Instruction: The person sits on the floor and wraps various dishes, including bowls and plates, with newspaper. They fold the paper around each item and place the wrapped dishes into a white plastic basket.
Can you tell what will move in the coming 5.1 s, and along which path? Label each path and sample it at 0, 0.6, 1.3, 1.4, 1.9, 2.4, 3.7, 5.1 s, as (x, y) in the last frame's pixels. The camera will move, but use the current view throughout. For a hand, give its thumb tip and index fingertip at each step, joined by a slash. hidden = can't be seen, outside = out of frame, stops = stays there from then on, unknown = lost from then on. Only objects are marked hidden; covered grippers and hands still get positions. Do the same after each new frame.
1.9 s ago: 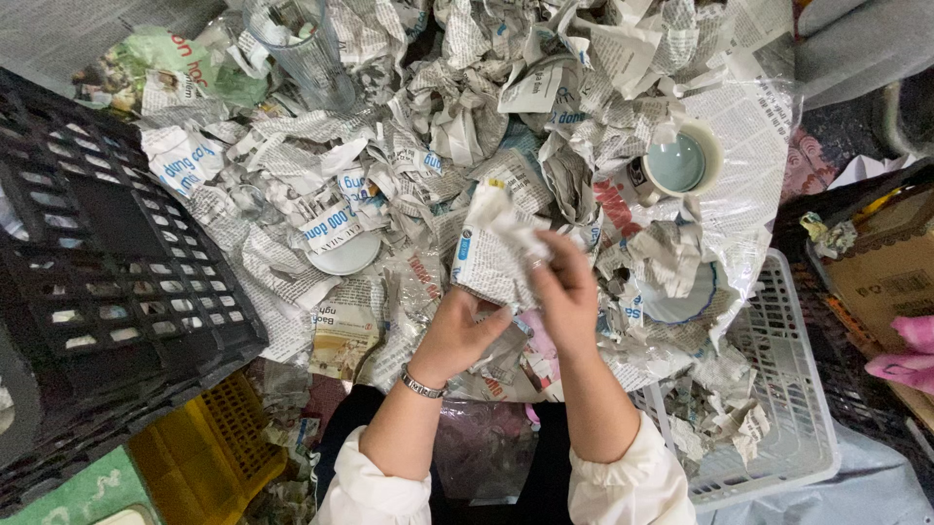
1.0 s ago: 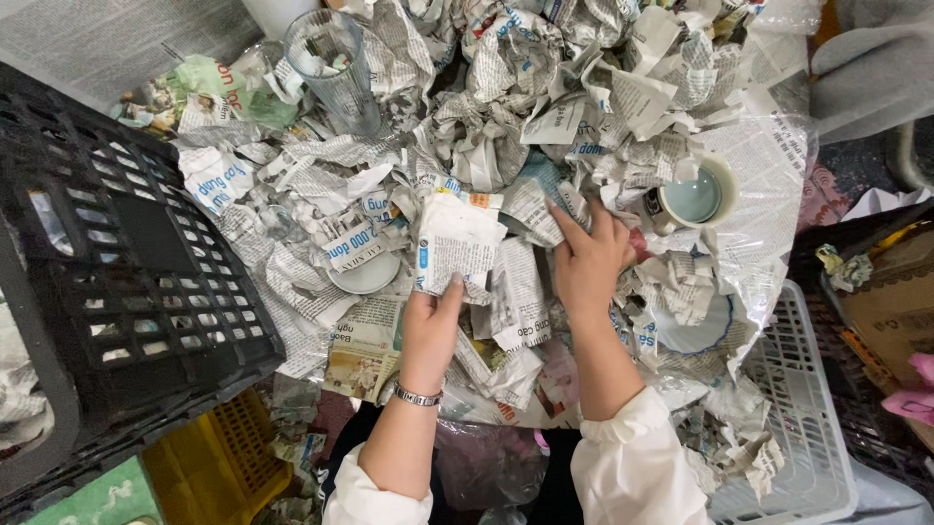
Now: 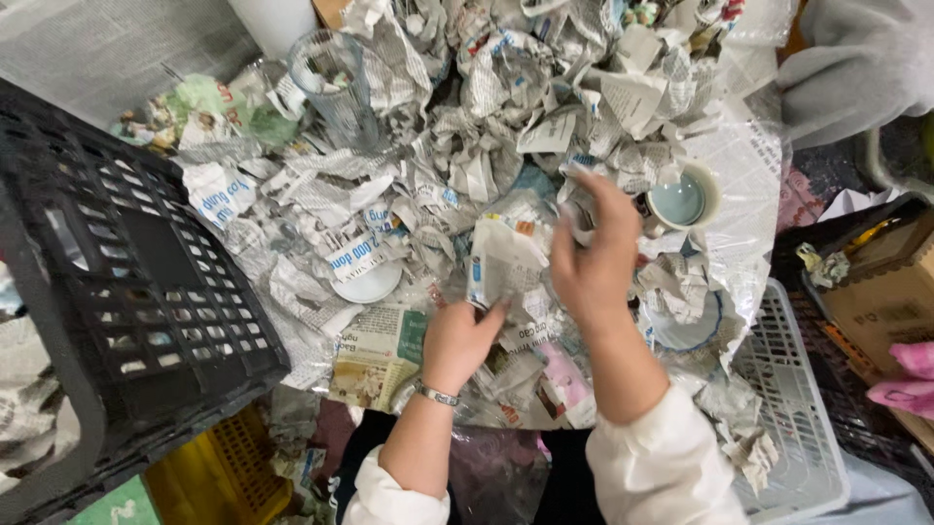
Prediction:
crumpled newspaper sheet with red headline: hidden (576, 10) (591, 28) (601, 43) (500, 296) (514, 309) (503, 287) (511, 289)
left hand: (509, 302)/(490, 336) (523, 328)/(487, 352) (537, 348)/(507, 359) (533, 363)/(493, 383) (449, 292)/(484, 263) (504, 324)/(497, 275) (457, 299)/(471, 267) (489, 298)/(480, 274)
right hand: (565, 214)/(585, 174) (544, 71)/(552, 37) (574, 71)/(562, 20) (578, 67)/(562, 25) (519, 330)/(562, 274) (515, 341)/(521, 299) (520, 326)/(537, 296) (517, 348)/(519, 313)

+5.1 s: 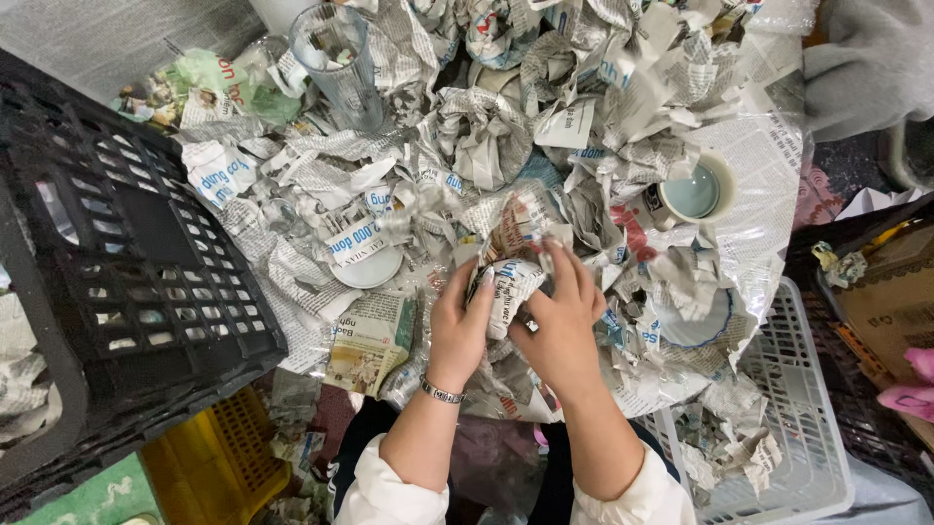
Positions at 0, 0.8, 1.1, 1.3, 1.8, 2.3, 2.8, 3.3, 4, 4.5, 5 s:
crumpled newspaper sheet with red headline: (511, 270) (506, 286) (508, 286) (535, 278) (512, 259) (469, 240) (498, 247) (492, 252) (464, 253) (448, 263) (449, 273)
left hand: (489, 278)/(480, 255) (480, 277)/(474, 263) (454, 269)/(474, 257) (483, 277)/(489, 258) (481, 282)/(503, 282) (472, 279)/(496, 302) (474, 284)/(484, 274) (455, 280)/(483, 269) (487, 302)/(491, 271) (488, 309)/(485, 342) (513, 335)/(536, 328)
right hand: (515, 329)/(518, 294) (510, 325)/(509, 300) (531, 308)/(535, 293) (566, 297)/(577, 289) (524, 306)/(584, 245) (552, 282)/(550, 254) (577, 281)/(554, 256) (578, 274)/(564, 252) (578, 286)/(554, 276) (594, 285)/(569, 257) (623, 279)/(633, 246)

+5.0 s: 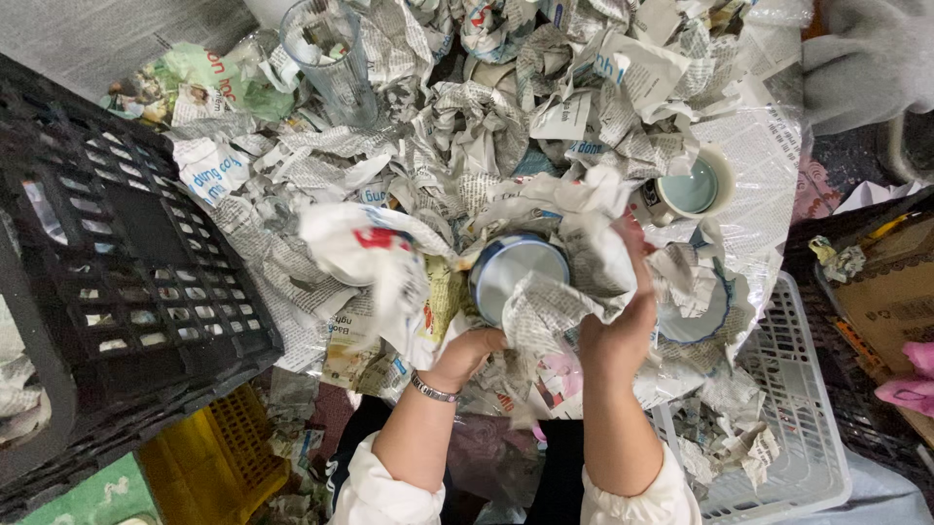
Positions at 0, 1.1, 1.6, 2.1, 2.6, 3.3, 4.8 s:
crumpled newspaper sheet with red headline: (445, 274) (463, 242) (428, 282) (457, 359) (580, 510) (614, 522) outside
blue and white checkered bowl: (520, 277) (651, 299) (576, 344) (579, 350) (579, 350) (579, 350) hidden
left hand: (510, 336)/(534, 329) (464, 277)/(460, 254) (428, 324)/(428, 298) (478, 399)/(484, 370) (575, 515)/(573, 484) outside/(548, 515) outside
right hand: (619, 277)/(629, 244) (669, 293)/(676, 281) (596, 347)/(612, 323) (590, 404)/(630, 366) outside outside outside

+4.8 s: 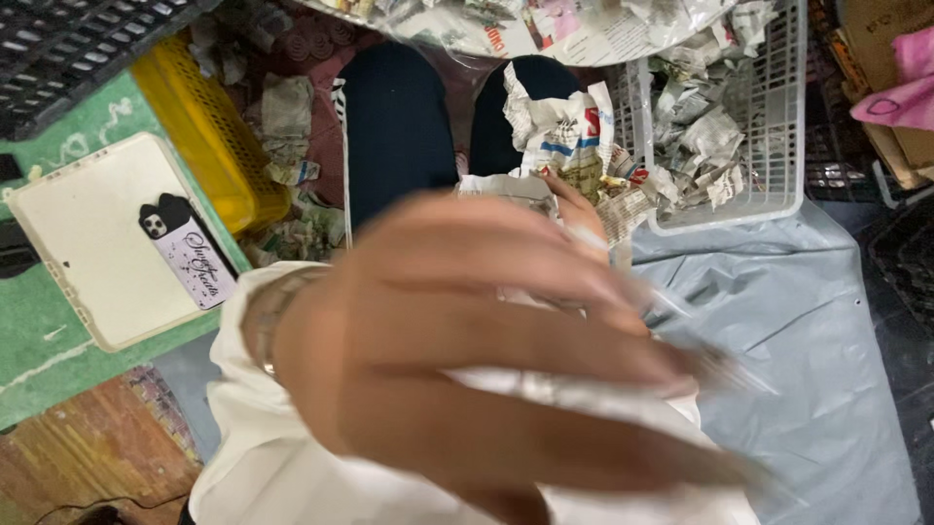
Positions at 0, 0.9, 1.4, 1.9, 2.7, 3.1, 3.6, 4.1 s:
crumpled newspaper sheet with red headline: (562, 153) (567, 147) (578, 180) (578, 184) (566, 177) (557, 173) (538, 179) (538, 176)
left hand: (510, 495)/(587, 414) (585, 215)/(616, 181) (543, 177)/(552, 160) (582, 195)/(554, 130) (573, 219)/(593, 175) (525, 225)/(570, 198) (522, 277)/(528, 206) (514, 196)/(527, 181)
right hand: (537, 219)/(534, 200) (552, 220)/(548, 195) (611, 231)/(611, 206) (601, 266)/(583, 232) (616, 237)/(617, 223) (609, 220)/(609, 219) (582, 175)/(585, 160) (585, 168)/(587, 157)

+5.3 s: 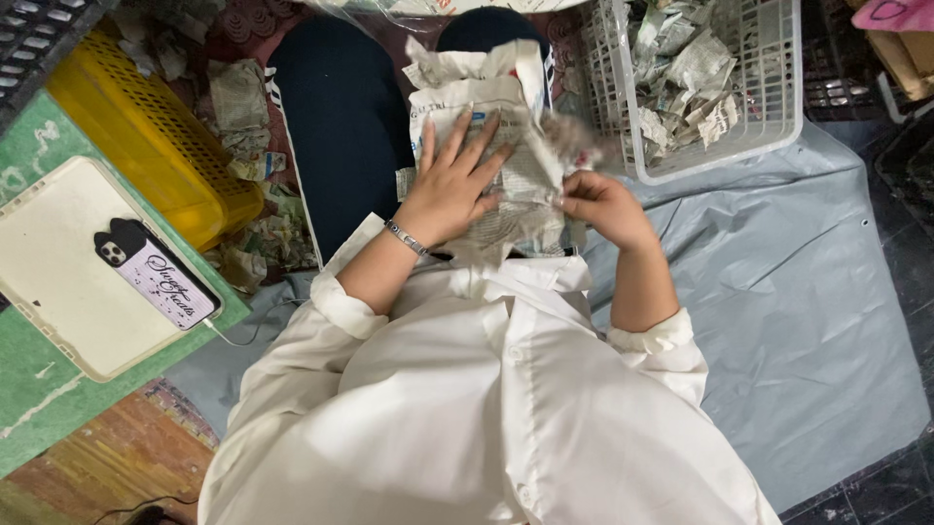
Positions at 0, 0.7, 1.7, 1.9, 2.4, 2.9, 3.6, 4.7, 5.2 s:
crumpled newspaper sheet with red headline: (496, 153) (547, 159) (556, 138) (544, 137) (579, 167) (498, 149) (509, 134) (525, 152) (534, 129)
left hand: (504, 201)/(516, 140) (488, 164)/(465, 103) (480, 167)/(466, 110) (478, 173)/(475, 143) (487, 187)/(519, 125) (533, 181)/(539, 122) (511, 128)/(448, 34) (536, 215)/(521, 152) (506, 178)/(523, 135)
right hand: (561, 202)/(561, 193) (594, 143)/(586, 143) (621, 156)/(601, 152) (605, 154)/(608, 143) (645, 160)/(660, 142) (551, 129)/(569, 107) (552, 114)/(566, 122) (572, 153)/(579, 130) (602, 135)/(598, 119)

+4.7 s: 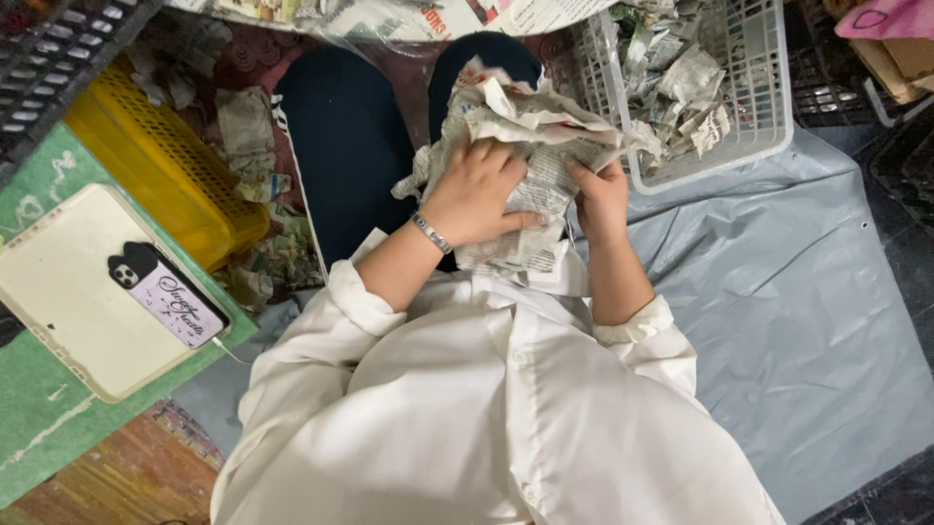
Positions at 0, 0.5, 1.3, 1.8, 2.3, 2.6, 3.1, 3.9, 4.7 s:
crumpled newspaper sheet with red headline: (525, 163) (533, 141) (545, 133) (482, 139) (482, 147) (485, 160) (480, 157) (476, 126) (493, 154)
left hand: (538, 226)/(522, 164) (507, 190)/(523, 146) (519, 229)/(534, 150) (493, 202)/(507, 145) (383, 133)/(386, 85) (477, 235)/(485, 172) (471, 309)/(484, 289) (483, 323)/(502, 295) (448, 294)/(455, 194)
right hand: (572, 162)/(579, 139) (602, 144)/(597, 128) (619, 153)/(611, 131) (522, 212)/(486, 185) (495, 253)/(472, 210) (553, 201)/(522, 183) (553, 201)/(506, 180) (552, 193)/(510, 173) (554, 202)/(519, 192)

